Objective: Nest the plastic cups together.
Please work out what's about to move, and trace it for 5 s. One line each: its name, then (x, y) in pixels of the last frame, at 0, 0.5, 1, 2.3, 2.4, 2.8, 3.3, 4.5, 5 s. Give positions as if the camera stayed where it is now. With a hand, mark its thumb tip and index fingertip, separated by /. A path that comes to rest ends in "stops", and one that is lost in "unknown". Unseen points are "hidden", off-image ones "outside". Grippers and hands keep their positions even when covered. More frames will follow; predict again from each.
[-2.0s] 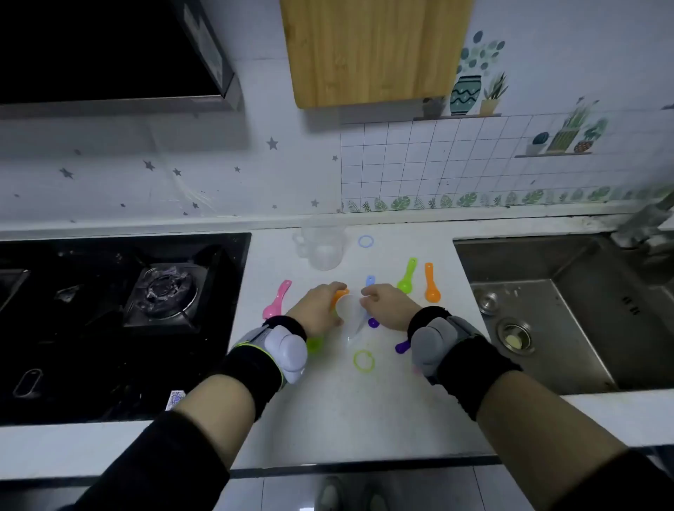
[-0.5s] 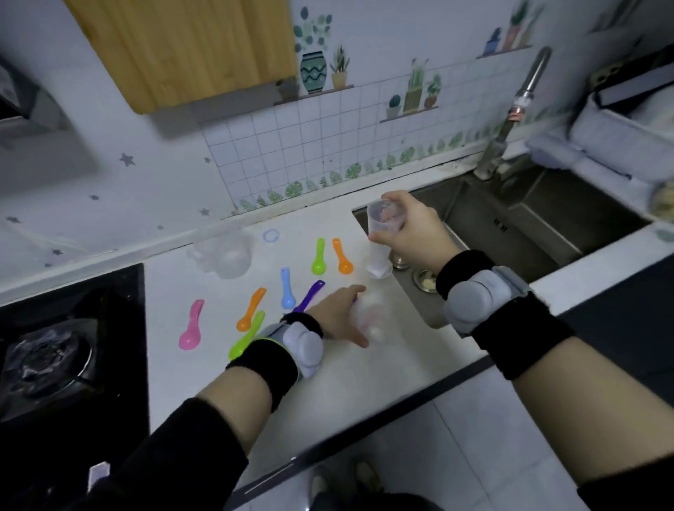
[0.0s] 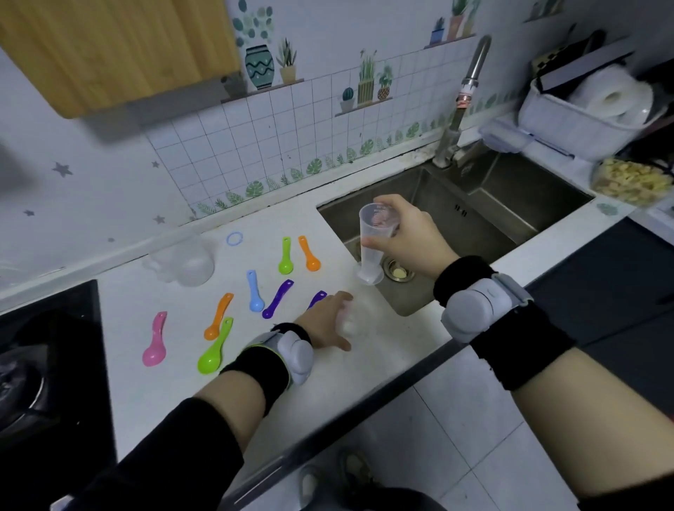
narrow clear plastic cup: (375, 241) (339, 262) (307, 256) (226, 221) (228, 220) (236, 204) (222, 147) (230, 195) (284, 222)
medium clear plastic cup: (358, 319) (347, 292) (311, 271) (228, 229) (230, 228) (237, 211) (223, 158) (232, 202) (285, 228)
large clear measuring jug: (187, 260) (187, 260) (187, 260) (180, 247) (183, 247) (205, 236) (231, 242) (232, 217) (284, 236)
left hand: (352, 346)/(350, 296) (352, 307)/(336, 276) (319, 281)/(303, 244) (193, 258)/(151, 231) (194, 258)/(151, 231) (215, 249)/(182, 217) (241, 243)/(215, 211) (244, 221)/(224, 177) (293, 244)/(277, 203)
right hand: (362, 238)/(373, 198) (326, 271)/(329, 232) (289, 271)/(301, 216) (206, 234)/(229, 204) (209, 234)/(231, 205) (213, 214)/(237, 185) (194, 148)/(221, 120) (210, 207)/(229, 174) (285, 247)/(298, 202)

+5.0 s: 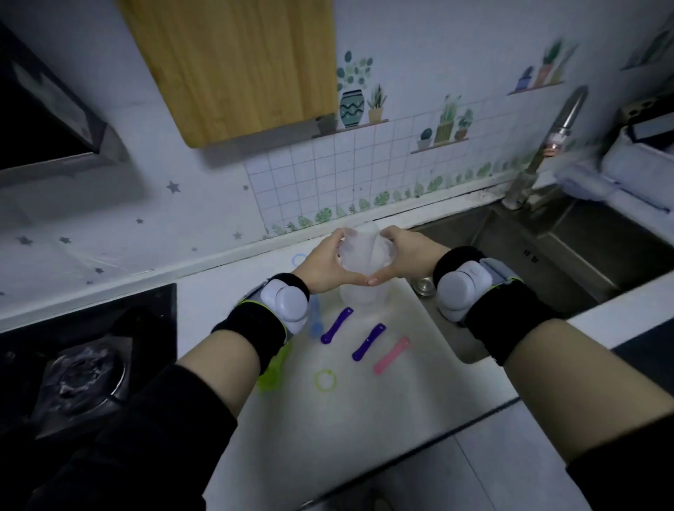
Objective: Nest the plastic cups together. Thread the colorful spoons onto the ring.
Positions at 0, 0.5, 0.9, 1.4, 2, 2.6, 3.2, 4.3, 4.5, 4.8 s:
narrow clear plastic cup: (364, 256) (441, 321) (461, 350) (459, 361) (460, 362) (461, 363) (461, 363) (461, 363) (461, 363) hidden
medium clear plastic cup: (364, 261) (440, 325) (460, 352) (458, 362) (459, 364) (460, 366) (460, 366) (460, 366) (460, 366) hidden
large clear measuring jug: (364, 270) (439, 332) (460, 356) (457, 365) stops
green plastic ring: (325, 379) (325, 379) (325, 379) (325, 379) (325, 379) (325, 379) (327, 380) (288, 353) (256, 337) (213, 331)
left hand: (373, 279)/(359, 237) (437, 342)/(440, 304) (453, 373)/(458, 338) (449, 386)/(454, 343) (386, 344)/(398, 318) (307, 353)/(314, 352) (317, 372)/(319, 364) (286, 347)/(288, 347) (253, 333)/(253, 332) (208, 325)/(208, 324)
right hand: (366, 282)/(378, 237) (442, 351)/(457, 302) (459, 385)/(477, 331) (462, 394)/(472, 342) (398, 333)/(406, 295) (335, 346)/(329, 345) (333, 375)/(340, 376) (290, 344)/(296, 347) (283, 331)/(281, 336) (246, 341)/(247, 343)

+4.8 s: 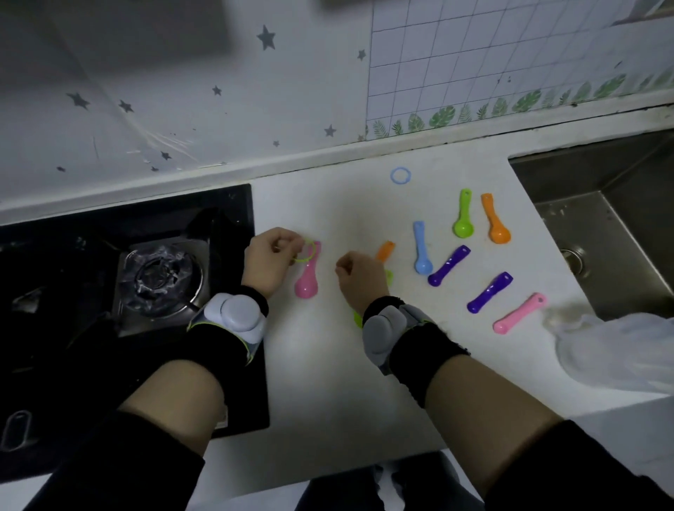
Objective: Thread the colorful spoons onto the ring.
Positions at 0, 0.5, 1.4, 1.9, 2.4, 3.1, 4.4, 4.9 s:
green plastic ring: (304, 251) (286, 248) (370, 248) (394, 262) (400, 262) (405, 232) (390, 143) (378, 160)
large pink measuring spoon: (309, 273) (305, 271) (408, 233) (417, 249) (416, 252) (418, 232) (371, 198) (361, 214)
left hand: (298, 242)/(301, 242) (284, 243)/(284, 243) (366, 236)/(368, 237) (386, 254)/(389, 250) (393, 251)/(401, 250) (400, 221)/(405, 222) (369, 148)/(372, 152) (360, 162)/(364, 166)
right hand: (339, 268)/(339, 269) (299, 255)/(321, 257) (398, 232)/(390, 221) (415, 252)/(413, 251) (417, 251)/(410, 245) (424, 227)/(419, 225) (392, 252)/(391, 253) (360, 289)/(380, 278)

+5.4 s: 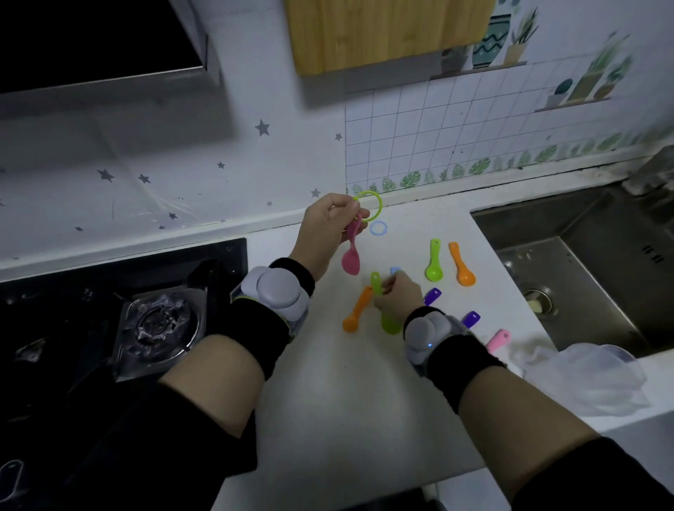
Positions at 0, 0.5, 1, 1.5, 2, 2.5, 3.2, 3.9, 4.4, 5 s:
green plastic ring: (368, 205) (378, 193) (375, 182) (375, 183) (379, 185) (374, 161) (388, 176) (398, 178) (397, 192) (386, 193)
large pink measuring spoon: (352, 250) (360, 239) (364, 226) (350, 222) (344, 224) (363, 205) (379, 230) (380, 226) (379, 232) (370, 232)
large green measuring spoon: (385, 306) (410, 214) (413, 205) (400, 174) (400, 175) (394, 172) (390, 225) (391, 222) (389, 229) (380, 228)
left hand: (353, 205)/(358, 210) (361, 187)/(370, 194) (363, 174)/(374, 181) (365, 174)/(372, 177) (372, 171)/(377, 178) (360, 153)/(370, 157) (375, 171)/(387, 174) (384, 173)/(396, 175) (384, 185)/(395, 188) (372, 189)/(385, 189)
right hand: (376, 295)/(381, 288) (395, 200)/(383, 194) (396, 167)/(382, 184) (395, 182)/(389, 178) (400, 178)/(395, 173) (386, 185)/(389, 178) (380, 209)/(388, 196) (395, 211)/(394, 206) (403, 274)/(405, 271) (391, 290)/(403, 282)

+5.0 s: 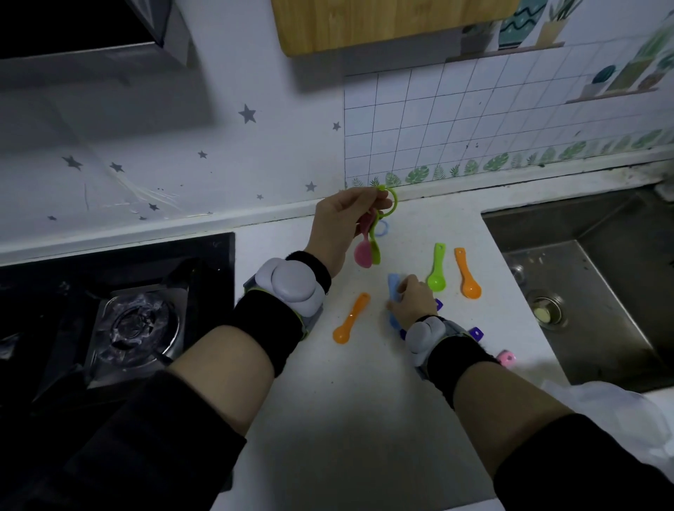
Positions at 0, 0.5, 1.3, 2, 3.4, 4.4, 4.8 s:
green plastic ring: (384, 200) (379, 199) (374, 182) (387, 190) (406, 168) (435, 186) (422, 197)
large pink measuring spoon: (363, 244) (358, 245) (350, 234) (350, 240) (385, 241) (408, 236) (398, 242)
large green measuring spoon: (375, 241) (370, 241) (363, 230) (363, 234) (395, 237) (418, 236) (408, 241)
light blue measuring spoon: (395, 298) (392, 272) (425, 193) (426, 176) (408, 235) (435, 232) (421, 235)
left hand: (369, 195)/(383, 195) (365, 191)/(382, 193) (359, 171)/(374, 172) (374, 177)/(386, 184) (392, 159)/(408, 161) (423, 176)/(435, 181) (409, 188)/(419, 193)
right hand: (387, 300)/(401, 291) (379, 276)/(398, 247) (405, 184)/(405, 174) (430, 171)/(418, 167) (395, 219)/(403, 208) (455, 234)/(446, 232) (434, 270)/(433, 257)

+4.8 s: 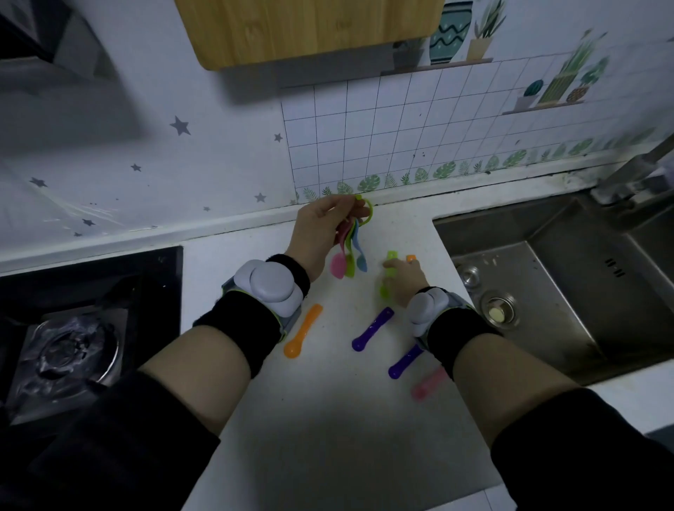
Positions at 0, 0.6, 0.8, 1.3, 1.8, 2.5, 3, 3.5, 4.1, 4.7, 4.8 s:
green plastic ring: (360, 210) (355, 215) (353, 216) (338, 209) (328, 215) (317, 212) (319, 209) (308, 182) (327, 182) (363, 197) (368, 199)
large pink measuring spoon: (339, 255) (335, 259) (333, 261) (315, 260) (307, 269) (292, 268) (287, 268) (300, 250) (315, 254) (340, 264) (343, 262)
large green measuring spoon: (349, 254) (345, 257) (343, 259) (326, 259) (318, 266) (302, 264) (297, 259) (310, 243) (326, 249) (349, 259) (352, 257)
light blue measuring spoon: (358, 249) (354, 253) (353, 255) (335, 253) (327, 261) (311, 258) (306, 250) (317, 239) (333, 241) (358, 254) (361, 251)
small green measuring spoon: (389, 274) (384, 270) (378, 273) (359, 233) (358, 209) (344, 202) (343, 194) (340, 191) (343, 250) (367, 260) (371, 256)
left hand: (346, 201)/(359, 205) (341, 205)/(356, 209) (340, 206)/(355, 209) (323, 199)/(336, 204) (311, 203)/(326, 205) (297, 202)/(313, 204) (304, 195)/(317, 198) (292, 176)/(308, 175) (310, 171)/(327, 172) (348, 185)/(366, 189) (353, 188)/(367, 190)
right hand: (384, 278)/(385, 265) (387, 282)/(385, 285) (384, 287)/(381, 294) (356, 248)/(368, 234) (351, 209)/(366, 211) (341, 206)/(337, 195) (351, 183)/(348, 175) (340, 194)/(335, 183) (330, 226)/(338, 217) (357, 231)/(365, 235) (364, 232)/(368, 233)

